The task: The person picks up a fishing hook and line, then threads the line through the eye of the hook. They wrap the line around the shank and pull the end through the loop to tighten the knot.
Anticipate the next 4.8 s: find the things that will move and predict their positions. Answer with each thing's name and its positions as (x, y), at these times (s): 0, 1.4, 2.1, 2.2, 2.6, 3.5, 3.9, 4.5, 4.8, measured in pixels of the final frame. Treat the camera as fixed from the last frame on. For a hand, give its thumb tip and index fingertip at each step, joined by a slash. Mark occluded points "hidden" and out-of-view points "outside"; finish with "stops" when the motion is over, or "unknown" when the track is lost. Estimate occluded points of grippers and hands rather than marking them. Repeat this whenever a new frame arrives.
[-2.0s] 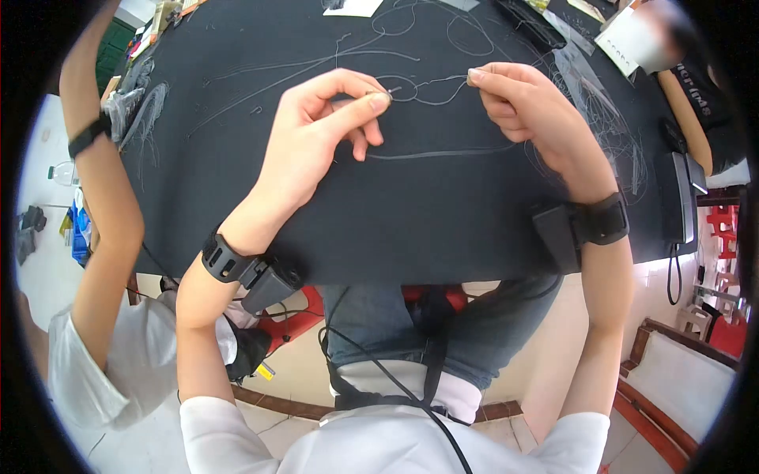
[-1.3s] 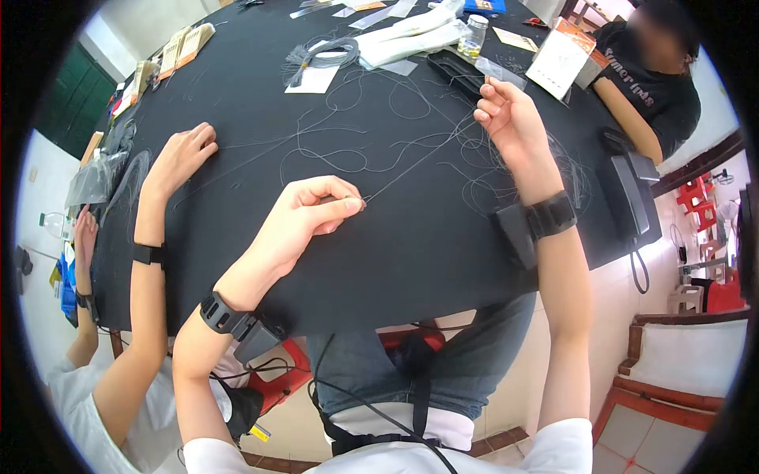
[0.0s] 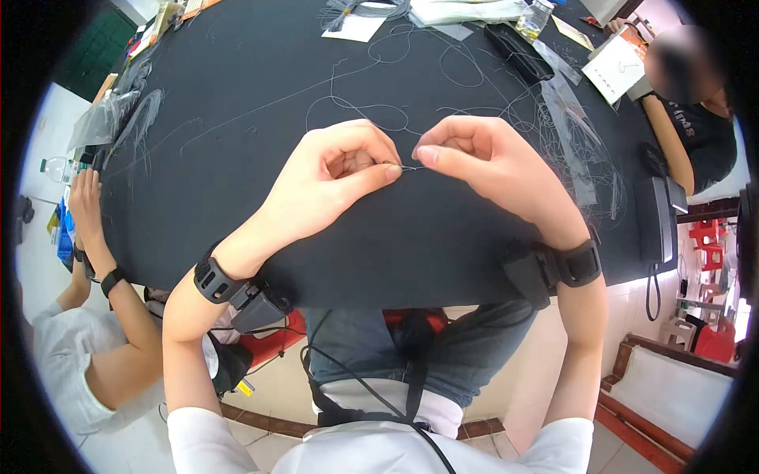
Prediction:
small metal fishing hook: (402, 168) (403, 172) (403, 164) (404, 167) (406, 174) (400, 168) (388, 161) (402, 188) (405, 189)
thin gray fishing line: (414, 167) (411, 171) (421, 157) (409, 149) (414, 178) (405, 171) (396, 171) (409, 176) (409, 177)
left hand: (394, 174)/(392, 176) (392, 179)/(395, 180) (380, 170)/(387, 163) (381, 173)/(391, 164) (383, 180)/(395, 169) (378, 176)/(388, 168) (372, 169)/(374, 164) (383, 192)/(386, 190) (385, 198)/(388, 195)
right hand: (424, 153)/(423, 157) (431, 171)/(426, 172) (440, 140)/(435, 150) (431, 147)/(429, 158) (418, 165)/(419, 176) (417, 167)/(420, 177) (412, 187)/(420, 189) (425, 165)/(432, 165) (423, 167)/(431, 166)

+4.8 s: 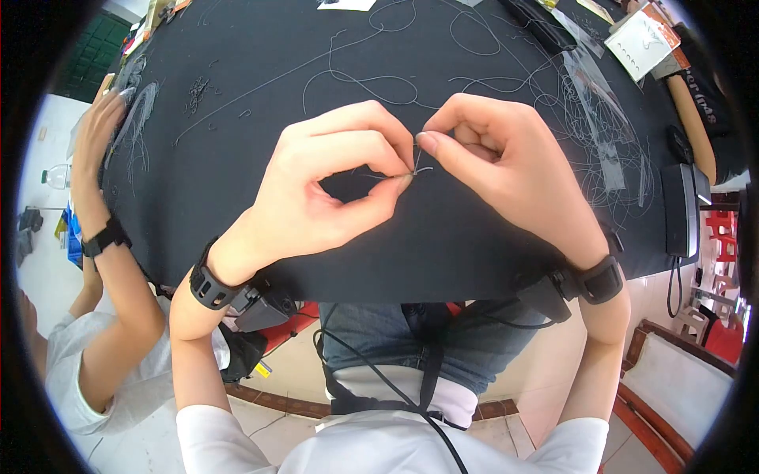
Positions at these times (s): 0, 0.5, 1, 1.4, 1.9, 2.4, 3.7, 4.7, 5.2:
small metal fishing hook: (413, 173) (395, 142) (413, 173) (422, 163) (402, 142) hidden (408, 137) (426, 156) (430, 176)
thin gray fishing line: (417, 158) (403, 152) (418, 162) (429, 166) (407, 150) (412, 167) (408, 155) (429, 157) (435, 179)
left hand: (391, 184)/(393, 180) (384, 153)/(377, 148) (396, 184)/(395, 179) (406, 170)/(405, 165) (384, 145)/(387, 144) (402, 167)/(406, 163) (389, 148)/(395, 140) (401, 161)/(411, 154) (408, 180)/(413, 171)
right hand: (434, 146)/(443, 144) (422, 164)/(432, 161) (428, 142)/(430, 152) (421, 147)/(426, 150) (422, 163)/(430, 164) (422, 165)/(419, 166) (419, 180)/(429, 178) (429, 156)/(436, 157) (430, 161)/(436, 163)

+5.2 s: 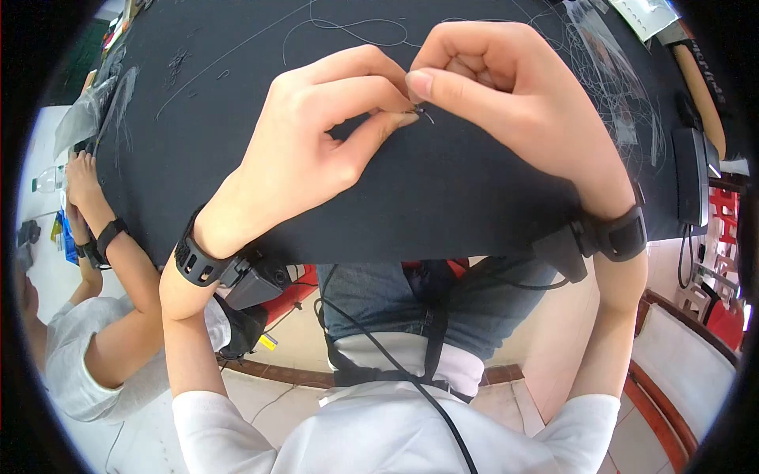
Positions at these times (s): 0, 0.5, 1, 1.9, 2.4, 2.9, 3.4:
small metal fishing hook: (419, 111) (417, 94) (389, 69) (415, 97) (419, 106) (422, 114) (356, 26)
thin gray fishing line: (425, 114) (418, 85) (399, 90) (420, 101) (402, 111) (420, 93) (376, 51)
left hand: (394, 117)/(398, 106) (388, 101)/(398, 92) (371, 76)/(373, 71) (386, 101)/(396, 92) (390, 107)/(399, 102) (395, 118)/(404, 109) (345, 45)/(350, 33)
right hand: (417, 90)/(426, 96) (421, 75)/(430, 82) (422, 114)/(435, 115) (422, 92)/(431, 98) (416, 105)/(424, 112) (428, 63)/(429, 83) (412, 79)/(421, 81)

